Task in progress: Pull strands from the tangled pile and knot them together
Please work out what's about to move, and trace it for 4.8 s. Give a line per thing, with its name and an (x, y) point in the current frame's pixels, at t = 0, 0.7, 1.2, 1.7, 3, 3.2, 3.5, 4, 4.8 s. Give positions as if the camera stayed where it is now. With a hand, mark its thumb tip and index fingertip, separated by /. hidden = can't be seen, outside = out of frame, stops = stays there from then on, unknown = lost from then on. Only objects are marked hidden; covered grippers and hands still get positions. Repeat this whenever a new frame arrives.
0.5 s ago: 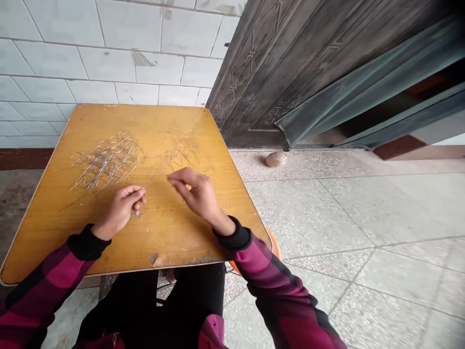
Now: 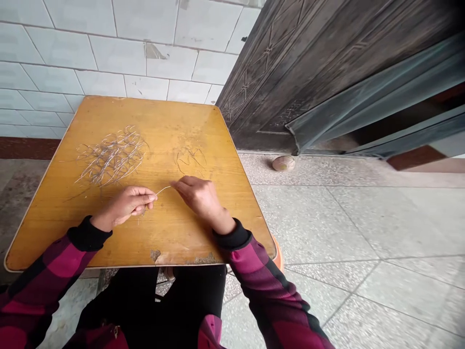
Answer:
thin pale strand: (163, 189) (164, 202) (163, 195) (163, 195) (163, 201) (162, 198) (159, 200) (154, 195) (149, 196)
left hand: (157, 197)/(154, 203) (160, 203)/(155, 211) (159, 198)/(153, 205) (158, 197)/(152, 205) (156, 202)/(157, 208) (153, 197)/(156, 202) (148, 190)/(151, 195) (143, 184)/(144, 189) (139, 178)/(139, 183)
right hand: (178, 187)/(171, 186) (168, 200)/(167, 204) (169, 194)/(168, 195) (171, 195)/(169, 198) (167, 201)/(167, 205) (167, 201)/(165, 204) (162, 203)/(162, 205) (154, 204)/(157, 203) (150, 212)/(153, 210)

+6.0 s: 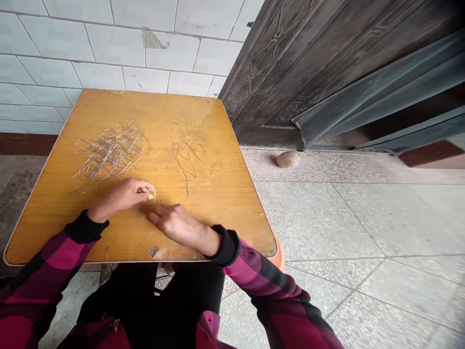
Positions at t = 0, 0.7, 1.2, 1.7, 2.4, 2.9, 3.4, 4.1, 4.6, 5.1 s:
thin pale strand: (154, 197) (158, 199) (158, 201) (148, 185) (147, 189) (177, 164) (174, 183) (155, 192) (158, 192) (155, 188)
left hand: (149, 195)/(153, 197) (145, 187)/(148, 186) (152, 204)/(149, 208) (154, 192)/(153, 197) (119, 168)/(120, 164) (130, 169)/(131, 172) (149, 190)/(152, 190) (153, 194)/(152, 200) (153, 197)/(154, 201) (149, 186)/(149, 193)
right hand: (154, 217)/(152, 222) (167, 204)/(168, 201) (165, 208)/(166, 212) (159, 213)/(145, 208) (186, 217)/(170, 216) (234, 158)/(228, 159) (209, 161)/(204, 166) (164, 195)/(157, 192) (167, 193)/(161, 195) (161, 194)/(156, 195)

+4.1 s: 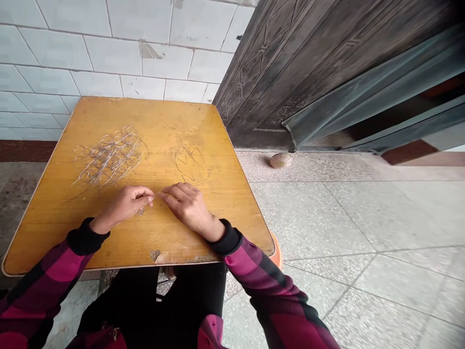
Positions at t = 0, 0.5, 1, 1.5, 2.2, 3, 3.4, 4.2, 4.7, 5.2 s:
thin pale strand: (156, 196) (159, 196) (156, 193) (151, 188) (150, 196) (157, 208) (159, 209) (161, 205) (160, 200) (158, 204)
left hand: (154, 198)/(154, 204) (154, 201)/(155, 205) (150, 191)/(151, 197) (144, 183)/(145, 184) (147, 189)/(146, 196) (154, 199)/(151, 206) (158, 206)/(157, 210) (157, 209)/(151, 219) (157, 205)/(152, 214) (156, 205)/(153, 213)
right hand: (165, 199)/(158, 196) (168, 197)/(162, 199) (162, 198)/(157, 199) (160, 201)/(158, 201) (158, 210)/(159, 211) (171, 196)/(167, 199) (168, 196)/(163, 199) (167, 197)/(163, 199) (165, 195)/(167, 198) (159, 196)/(160, 199)

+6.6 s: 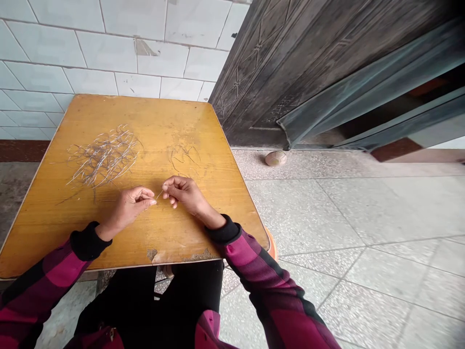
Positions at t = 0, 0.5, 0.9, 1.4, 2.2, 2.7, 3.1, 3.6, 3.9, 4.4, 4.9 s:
thin pale strand: (160, 195) (163, 194) (169, 201) (161, 202) (177, 194) (187, 180) (188, 181) (182, 185) (179, 188) (175, 171) (170, 151)
left hand: (155, 202)/(153, 198) (154, 200)/(150, 199) (156, 206)/(152, 205) (155, 208)/(154, 204) (155, 199)/(154, 188) (159, 206)/(161, 184) (170, 228)/(172, 196) (162, 213)/(163, 192) (159, 211)/(159, 204) (123, 175)/(125, 174) (132, 187)/(137, 189)
right hand: (161, 187)/(163, 189) (168, 188)/(163, 190) (166, 200)/(163, 198) (165, 196)/(165, 200) (171, 187)/(172, 193) (191, 172)/(189, 175) (192, 174)/(190, 175) (186, 189)/(189, 190) (186, 186)/(188, 186) (165, 181)/(166, 182) (184, 151)/(181, 151)

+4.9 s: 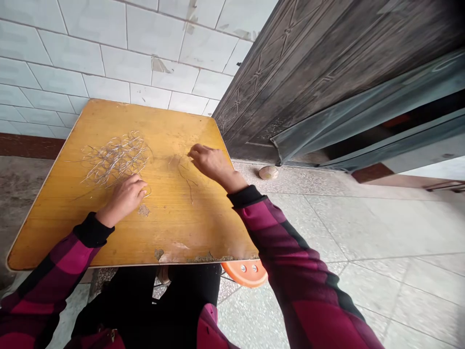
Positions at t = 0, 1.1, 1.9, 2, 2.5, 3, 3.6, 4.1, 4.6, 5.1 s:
thin pale strand: (146, 190) (160, 189) (185, 199) (185, 201) (189, 206) (190, 200) (184, 208) (184, 210) (185, 214) (195, 213)
left hand: (143, 189)/(147, 191) (150, 185)/(152, 190) (161, 195)/(163, 199) (163, 197)/(162, 203) (167, 201)/(162, 208) (165, 201)/(162, 211) (163, 198)/(158, 208) (165, 198)/(161, 206) (164, 193)/(162, 201) (162, 204)/(163, 205)
right hand: (194, 159)/(189, 159) (169, 193)/(166, 188) (182, 194)/(179, 198) (181, 197)/(178, 199) (179, 200)/(177, 202) (182, 194)/(182, 198) (178, 201)/(175, 203) (176, 203)/(174, 205) (175, 200)/(171, 203) (181, 206)/(179, 209)

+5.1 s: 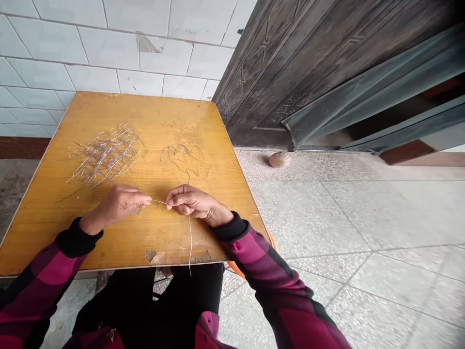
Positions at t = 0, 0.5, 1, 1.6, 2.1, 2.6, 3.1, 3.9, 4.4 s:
thin pale strand: (186, 211) (186, 211) (178, 214) (168, 210) (146, 219) (158, 205) (159, 206) (166, 205) (167, 209)
left hand: (149, 203)/(152, 204) (148, 199)/(151, 194) (146, 194)/(155, 195) (148, 191)/(152, 193) (145, 189)/(150, 190) (137, 180)/(142, 181) (140, 181)/(145, 183) (144, 183)/(147, 183) (144, 182)/(148, 190)
right hand: (170, 204)/(169, 207) (171, 203)/(169, 207) (161, 195)/(161, 198) (160, 198)/(159, 202) (150, 204)/(148, 208) (154, 196)/(154, 194) (158, 200)/(150, 189) (162, 195)/(158, 194) (163, 197)/(151, 194)

